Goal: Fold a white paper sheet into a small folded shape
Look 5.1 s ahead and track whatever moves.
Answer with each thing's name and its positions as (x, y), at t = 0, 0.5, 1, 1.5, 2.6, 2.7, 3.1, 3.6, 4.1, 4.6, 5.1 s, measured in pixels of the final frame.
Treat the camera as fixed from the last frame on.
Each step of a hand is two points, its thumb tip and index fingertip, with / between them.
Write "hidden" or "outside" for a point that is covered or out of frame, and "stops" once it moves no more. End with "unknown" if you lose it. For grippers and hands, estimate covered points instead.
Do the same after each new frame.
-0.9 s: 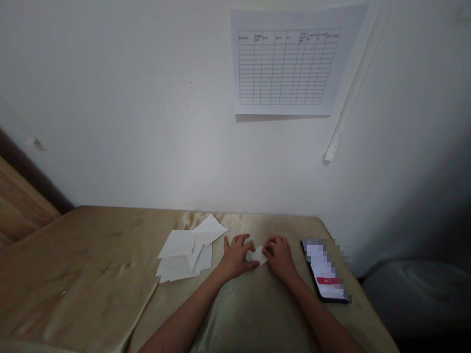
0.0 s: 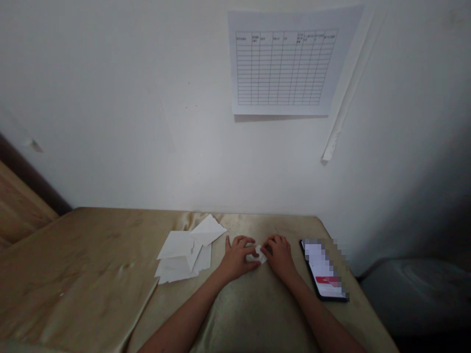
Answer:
right hand: (263, 248)/(263, 248) (263, 248)/(263, 249) (263, 258)/(263, 250) (263, 259)/(263, 249) (268, 246)/(268, 247) (267, 247)/(267, 247) (266, 251)/(266, 248) (262, 262)/(264, 248) (261, 265)/(264, 248) (264, 255)/(265, 248) (267, 248)/(266, 248)

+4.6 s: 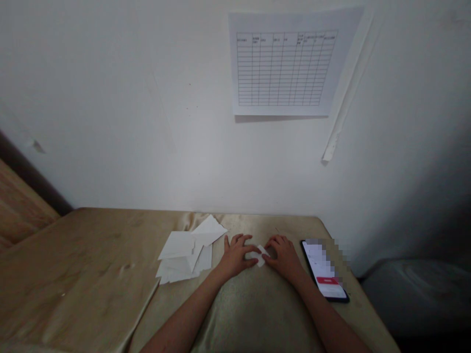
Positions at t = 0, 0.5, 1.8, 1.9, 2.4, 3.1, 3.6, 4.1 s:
right hand: (265, 255)/(266, 249) (268, 248)/(267, 249) (263, 264)/(267, 250) (263, 265)/(267, 250) (265, 260)/(268, 250) (269, 249)/(269, 249) (262, 263)/(260, 251) (264, 257)/(258, 251)

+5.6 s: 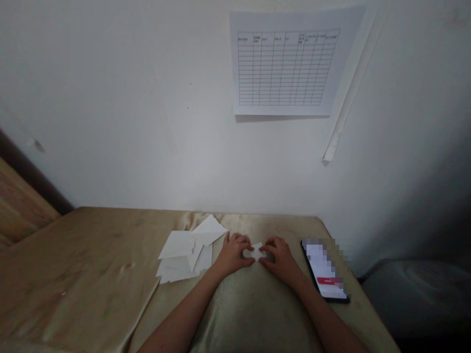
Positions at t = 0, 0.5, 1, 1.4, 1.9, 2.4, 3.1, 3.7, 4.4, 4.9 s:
left hand: (254, 263)/(255, 252) (255, 263)/(254, 253) (255, 260)/(254, 254) (257, 260)/(254, 254) (253, 254)/(252, 253) stops
right hand: (262, 261)/(259, 251) (262, 260)/(260, 251) (262, 259)/(260, 251) (263, 255)/(261, 254) (262, 255)/(260, 253) (262, 253)/(261, 253) (262, 251)/(263, 252) (261, 250)/(263, 252) (260, 251)/(263, 252) (259, 255)/(261, 254)

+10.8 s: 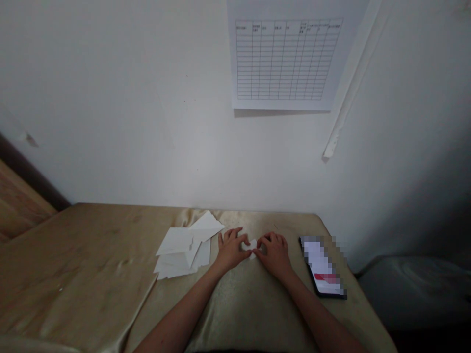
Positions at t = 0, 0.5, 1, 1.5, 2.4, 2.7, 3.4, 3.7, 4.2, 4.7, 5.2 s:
right hand: (255, 250)/(258, 247) (261, 249)/(257, 246) (266, 251)/(257, 245) (264, 248)/(258, 247) (258, 250)/(261, 249) (261, 249)/(261, 249) (264, 250)/(263, 249) (259, 250)/(262, 249) (261, 250)/(261, 249) stops

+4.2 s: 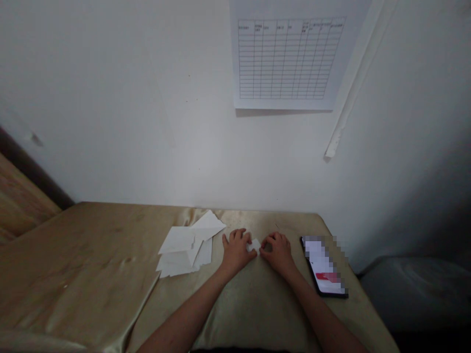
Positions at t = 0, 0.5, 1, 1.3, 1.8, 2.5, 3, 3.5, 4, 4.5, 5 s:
small folded white paper: (255, 246) (255, 248) (255, 249) (254, 248) (253, 247) (268, 236) (258, 241) (258, 241) (256, 246) stops
left hand: (254, 252)/(251, 244) (248, 253)/(250, 245) (248, 251)/(249, 246) (250, 252)/(249, 241) (249, 250)/(251, 239) (248, 243)/(248, 234) (251, 247)/(253, 240) (252, 248)/(255, 239) (253, 251)/(255, 243) (254, 254)/(254, 243) (254, 258)/(255, 246)
right hand: (263, 249)/(263, 248) (265, 249)/(263, 248) (265, 249)/(263, 245) (265, 249)/(261, 244) (263, 250)/(260, 244) (273, 240)/(271, 241) (266, 244)/(259, 244) (266, 245)/(259, 242) (263, 248)/(257, 247) (270, 250)/(258, 246) (270, 249)/(260, 246)

